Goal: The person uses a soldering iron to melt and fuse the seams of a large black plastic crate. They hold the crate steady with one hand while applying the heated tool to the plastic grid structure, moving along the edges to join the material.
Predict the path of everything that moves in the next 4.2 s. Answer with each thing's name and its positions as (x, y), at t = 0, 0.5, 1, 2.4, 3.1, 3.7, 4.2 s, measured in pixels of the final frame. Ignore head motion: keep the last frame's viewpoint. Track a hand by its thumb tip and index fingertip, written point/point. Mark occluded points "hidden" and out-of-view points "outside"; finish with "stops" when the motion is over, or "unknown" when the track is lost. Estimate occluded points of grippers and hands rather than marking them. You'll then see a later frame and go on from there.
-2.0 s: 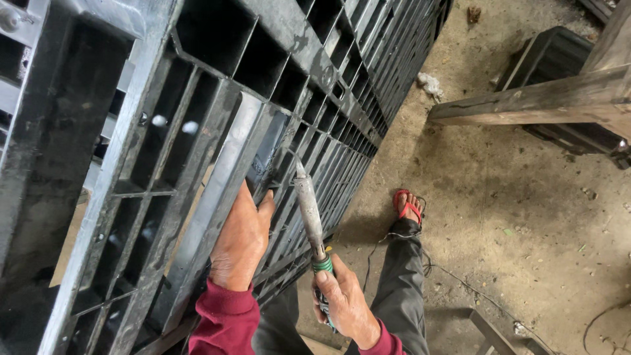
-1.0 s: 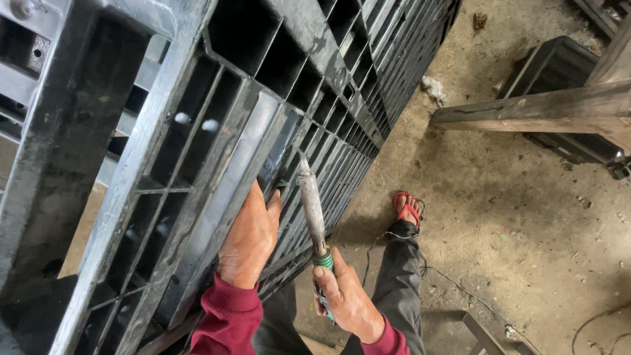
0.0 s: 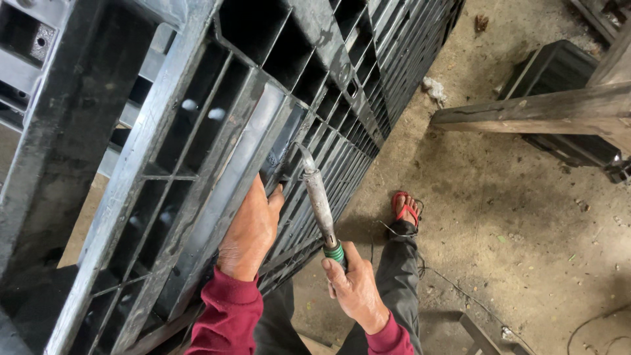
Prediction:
soldering iron with green handle: (327, 231) (326, 233) (327, 230) (337, 207) (336, 212) (342, 214) (341, 211)
left hand: (285, 188)/(254, 149) (285, 188)/(255, 151) (287, 188)/(256, 151) (284, 189)/(246, 165) (286, 195)/(247, 172) (282, 197)/(243, 176) (277, 191)/(241, 168)
right hand: (324, 260)/(329, 259) (324, 262)/(331, 260) (325, 261)/(332, 257) (357, 228)/(333, 220) (359, 230)/(336, 223) (362, 234)/(348, 222) (354, 243)/(355, 217)

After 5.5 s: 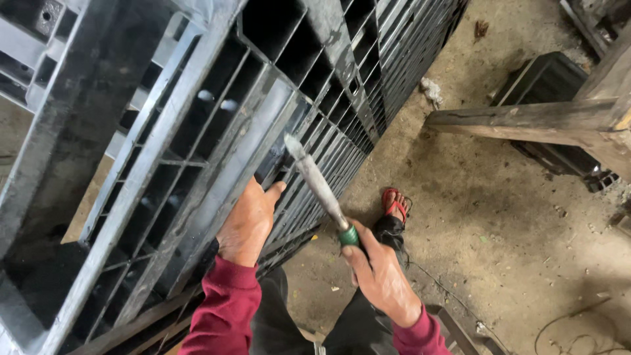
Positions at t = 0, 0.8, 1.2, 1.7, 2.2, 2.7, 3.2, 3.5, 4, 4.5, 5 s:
soldering iron with green handle: (336, 215) (331, 217) (323, 217) (326, 228) (321, 233) (318, 236) (319, 237) (325, 232) (336, 221) (337, 208) (330, 214)
left hand: (286, 184)/(253, 161) (288, 190)/(249, 162) (288, 191)/(253, 163) (275, 192)/(250, 167) (275, 189)/(252, 155) (272, 191)/(250, 159) (271, 198)/(260, 175) (273, 195)/(255, 169) (270, 194)/(261, 178) (279, 177)/(253, 164) (276, 179)/(249, 159)
right hand: (347, 247)/(344, 222) (338, 249)/(337, 225) (326, 248)/(327, 226) (333, 257)/(328, 236) (329, 264)/(323, 242) (325, 267)/(318, 245) (326, 268)/(321, 246) (330, 262)/(327, 238) (349, 254)/(349, 222) (347, 243)/(355, 208) (344, 248)/(342, 216)

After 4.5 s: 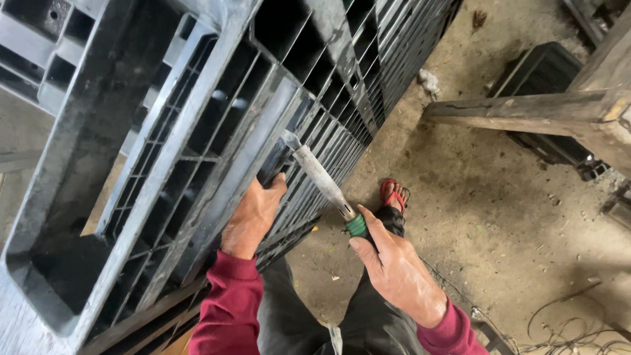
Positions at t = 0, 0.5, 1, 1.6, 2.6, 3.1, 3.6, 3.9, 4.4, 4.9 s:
soldering iron with green handle: (343, 206) (336, 212) (328, 214) (329, 218) (324, 222) (327, 219) (334, 215) (333, 217) (332, 218) (338, 217)
left hand: (285, 175)/(259, 162) (282, 178)/(255, 158) (284, 183)/(257, 158) (285, 188)/(258, 154) (289, 194)/(260, 156) (297, 202)/(257, 154) (306, 206)/(264, 151) (310, 206)/(268, 152) (310, 208)/(266, 152) (308, 200)/(262, 149)
right hand: (354, 241)/(361, 205) (350, 246)/(348, 214) (337, 243)/(335, 218) (338, 245)/(328, 225) (335, 246)/(325, 225) (337, 244)/(329, 218) (344, 241)/(338, 214) (343, 242)/(338, 212) (344, 243)/(334, 217) (345, 244)/(338, 223)

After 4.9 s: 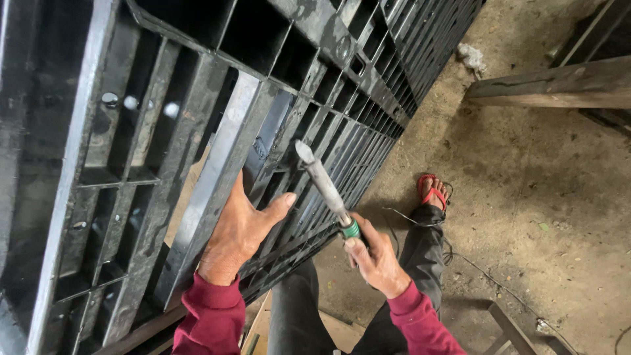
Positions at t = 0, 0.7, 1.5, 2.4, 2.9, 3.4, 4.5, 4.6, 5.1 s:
soldering iron with green handle: (340, 212) (327, 224) (329, 217) (330, 215) (331, 215) (353, 201) (264, 147) (277, 143) (251, 171)
left hand: (293, 199)/(242, 143) (300, 211)/(245, 146) (300, 215)/(242, 145) (295, 215)/(236, 143) (291, 207)/(232, 139) (286, 186)/(246, 158) (258, 141)/(229, 133) (259, 143)/(228, 135) (253, 147)/(235, 146)
right hand: (346, 242)/(342, 218) (335, 251)/(333, 225) (335, 244)/(334, 216) (337, 244)/(340, 211) (340, 244)/(342, 211) (370, 246)/(376, 195) (302, 201)/(320, 146) (309, 187)/(333, 142) (280, 212)/(311, 175)

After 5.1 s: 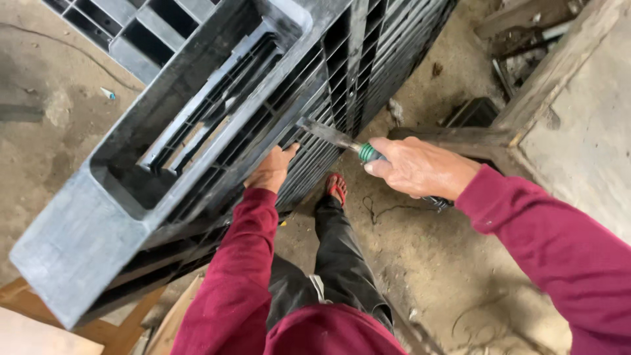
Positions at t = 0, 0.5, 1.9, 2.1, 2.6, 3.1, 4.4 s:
soldering iron with green handle: (353, 147) (340, 147) (341, 163) (343, 158) (343, 156) (346, 157) (329, 186)
left hand: (297, 143)/(277, 139) (296, 143)/(278, 132) (296, 142)/(276, 126) (296, 141)/(276, 129) (296, 140)/(278, 133) (297, 139)/(279, 131) (301, 159)/(276, 139)
right hand: (369, 164)/(375, 156) (355, 177)/(366, 166) (356, 191)/(367, 178) (358, 185)/(368, 171) (357, 185)/(366, 173) (358, 186)/(367, 160) (329, 206)/(330, 191)

